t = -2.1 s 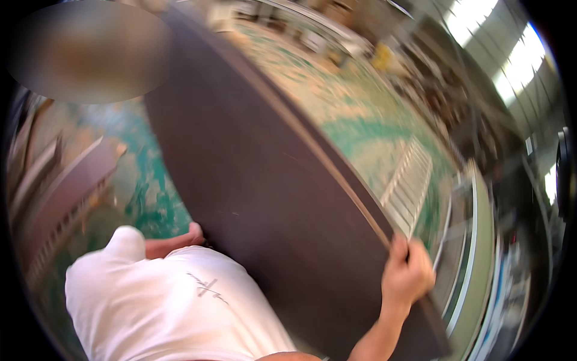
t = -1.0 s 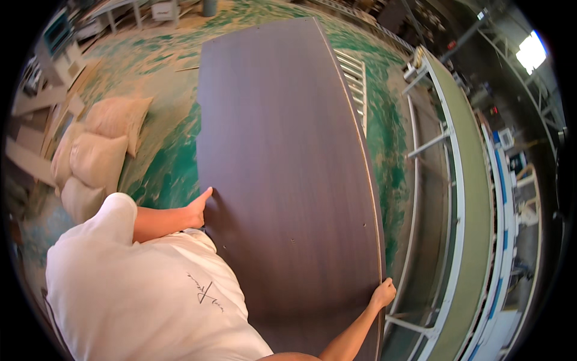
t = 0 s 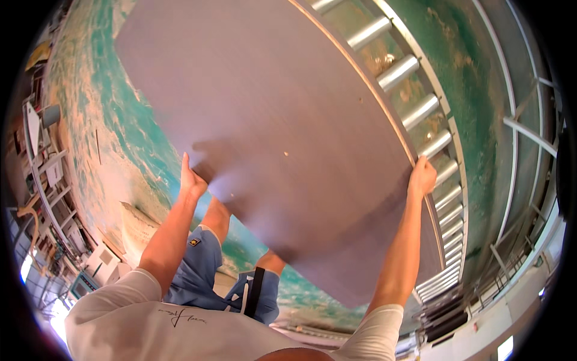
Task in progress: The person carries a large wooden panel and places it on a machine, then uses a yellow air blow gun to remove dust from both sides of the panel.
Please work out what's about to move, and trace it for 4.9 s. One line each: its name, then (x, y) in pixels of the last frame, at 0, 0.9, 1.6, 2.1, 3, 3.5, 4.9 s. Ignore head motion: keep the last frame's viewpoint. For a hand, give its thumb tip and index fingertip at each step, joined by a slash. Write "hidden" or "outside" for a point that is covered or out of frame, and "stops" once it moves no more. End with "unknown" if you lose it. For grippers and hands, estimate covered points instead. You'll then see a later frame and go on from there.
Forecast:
large dark brown wooden panel: (279, 135) (280, 81) (318, 77) (332, 77) (356, 156) (356, 156) hidden
left hand: (186, 152)/(206, 150) (205, 120)/(212, 129) (232, 87)/(226, 97) (233, 61)/(224, 75) (279, 243)/(267, 229) (387, 304)/(389, 295) (392, 324)/(392, 322)
right hand: (424, 155)/(419, 164) (356, 218)/(356, 224) (353, 212)/(338, 210) (355, 197)/(342, 193) (274, 321)/(272, 315) (316, 343)/(317, 338) (355, 344)/(354, 343)

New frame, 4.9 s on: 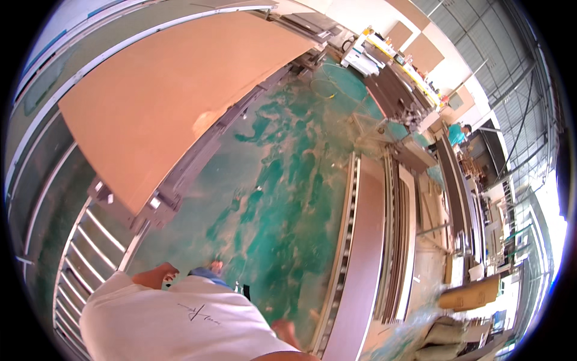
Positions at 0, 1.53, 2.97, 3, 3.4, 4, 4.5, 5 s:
yellow air blow gun with hose: hidden (355, 78) (341, 103) (340, 102) (356, 84) (371, 39) (358, 35) (356, 34)
left hand: (181, 273)/(179, 277) (309, 88)/(306, 89) (334, 74)/(334, 72) (334, 74)/(334, 72) (338, 71)/(337, 71) (343, 46)/(343, 47) (333, 28)/(333, 31) (334, 29)/(335, 32)
right hand: (279, 308)/(282, 307) (351, 139)/(349, 141) (335, 104)/(336, 106) (336, 103)/(337, 105) (352, 85)/(352, 86) (374, 43)/(372, 43) (359, 35)/(358, 35) (358, 33)/(356, 35)

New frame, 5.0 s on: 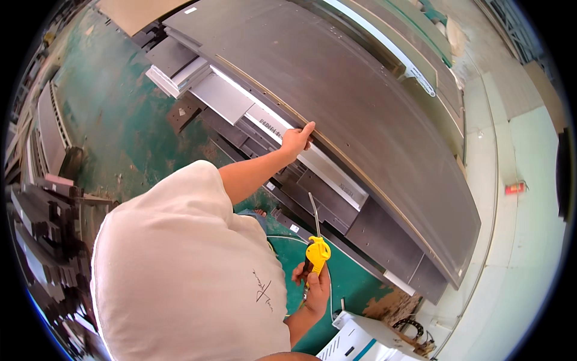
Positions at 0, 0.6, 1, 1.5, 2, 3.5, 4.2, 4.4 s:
large dark brown wooden panel: (347, 99) (367, 141) (370, 156) (379, 148) (334, 186) (346, 216) (313, 277) (311, 299)
yellow air blow gun with hose: (316, 256) (436, 306) (402, 304) (406, 313) (453, 252) (438, 189) (415, 311) (400, 344)
left hand: (313, 124)/(308, 142) (293, 133)/(289, 145) (311, 184)/(311, 185) (382, 213)/(378, 210) (312, 264)/(314, 261) (252, 270)/(257, 271) (182, 290)/(195, 288) (178, 304)/(190, 301)
right hand: (315, 272)/(310, 256) (437, 305)/(435, 302) (403, 316)/(396, 304) (396, 315)/(399, 308) (444, 261)/(445, 260) (439, 216)/(437, 216) (391, 347)/(393, 339) outside

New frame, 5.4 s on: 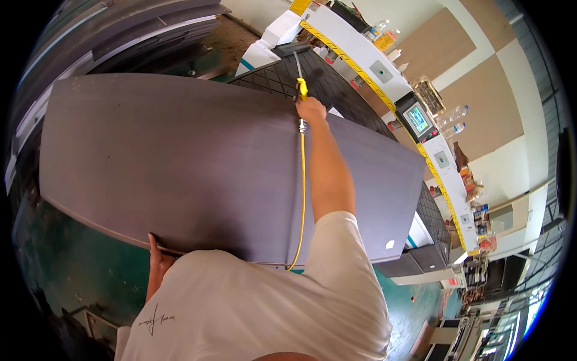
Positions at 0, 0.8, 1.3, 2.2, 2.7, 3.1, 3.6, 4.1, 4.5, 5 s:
large dark brown wooden panel: (234, 167) (279, 165) (284, 168) (267, 109) stops
yellow air blow gun with hose: (302, 89) (350, 128) (351, 131) (326, 153) (253, 88) (225, 59) (234, 42) (272, 63) (278, 73) (298, 74)
left hand: (149, 231)/(171, 236) (242, 200)/(242, 204) (263, 184)/(261, 190) (250, 135)/(237, 148) (196, 74)/(185, 70) (182, 59)/(171, 53) (209, 42)/(200, 36) (230, 36)/(227, 30) (257, 59)/(260, 53) (267, 79)/(266, 71)
right hand: (297, 97)/(306, 105) (349, 131)/(350, 136) (348, 133)/(351, 141) (330, 157)/(324, 158) (256, 95)/(252, 90) (229, 63)/(230, 66) (235, 44)/(237, 46) (275, 60)/(267, 69) (283, 71)/(277, 80) (299, 73)/(294, 80)

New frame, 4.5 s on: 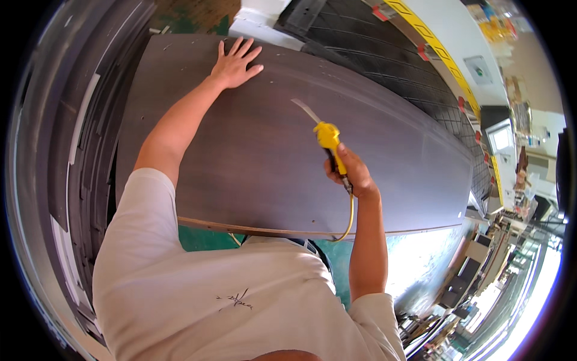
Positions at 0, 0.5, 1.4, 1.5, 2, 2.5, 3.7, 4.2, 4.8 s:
yellow air blow gun with hose: (329, 142) (363, 119) (345, 60) (368, 83) (376, 227) (388, 273) (426, 194) (458, 164) (445, 225)
left hand: (259, 68)/(258, 47) (300, 120)/(290, 99) (302, 128)/(299, 115) (300, 127)/(298, 115) (301, 157)/(302, 139) (352, 214)/(355, 193) (379, 95)/(371, 77) (407, 114)/(407, 98) unknown
right hand: (342, 142)/(332, 159) (368, 122)/(357, 128) (348, 60)/(350, 72) (377, 81)/(376, 91) (389, 232)/(382, 216) (394, 279)/(391, 269) (434, 194)/(426, 201) (460, 166)/(452, 166) (446, 230)/(439, 231)

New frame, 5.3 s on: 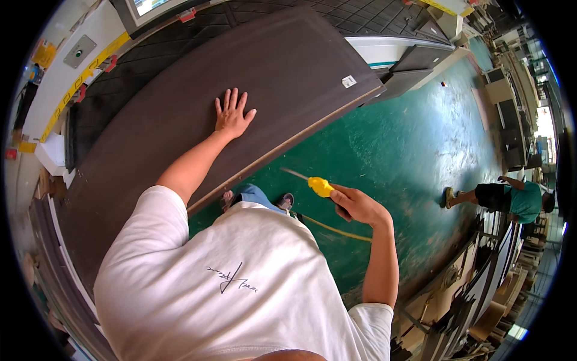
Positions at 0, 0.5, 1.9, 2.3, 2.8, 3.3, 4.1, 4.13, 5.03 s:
yellow air blow gun with hose: (322, 188) (404, 111) (334, 29) (393, 84) (416, 121) (294, 119) (159, 283) (160, 283) (184, 240)
small silver utility knife: hidden hidden hidden hidden hidden hidden (93, 53) (94, 36) (162, 87)
left hand: (252, 111)/(243, 92) (246, 76)/(234, 64) (256, 33)/(244, 25) (309, 51)/(300, 38) (311, 122)/(299, 110) (249, 200)/(227, 196) (158, 272)/(161, 268) (160, 271)/(163, 268) (190, 232)/(190, 228)
right hand: (336, 189)/(331, 186) (408, 111)/(401, 117) (341, 26)/(339, 38) (401, 84)/(396, 94) (422, 124)/(415, 135) (301, 111)/(302, 130) (89, 59)/(89, 54) (89, 47)/(88, 41) (157, 82)/(156, 83)

